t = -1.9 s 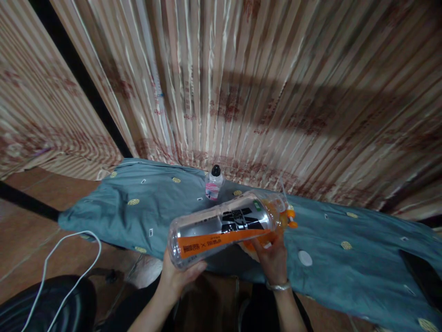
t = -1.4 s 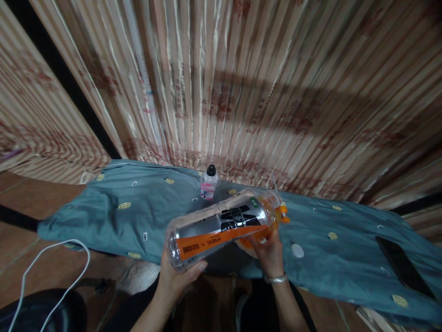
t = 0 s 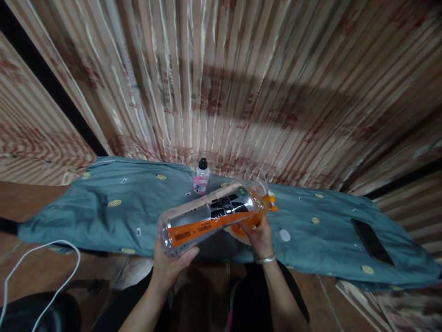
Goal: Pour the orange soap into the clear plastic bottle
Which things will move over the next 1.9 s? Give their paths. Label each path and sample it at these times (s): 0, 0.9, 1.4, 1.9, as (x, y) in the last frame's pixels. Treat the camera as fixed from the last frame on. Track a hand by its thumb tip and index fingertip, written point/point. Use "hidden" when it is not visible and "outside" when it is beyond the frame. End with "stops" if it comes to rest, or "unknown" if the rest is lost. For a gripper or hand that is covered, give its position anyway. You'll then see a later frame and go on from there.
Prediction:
left hand: (199, 242)/(182, 229) (197, 241)/(181, 230) (199, 245)/(171, 213) (192, 243)/(180, 219)

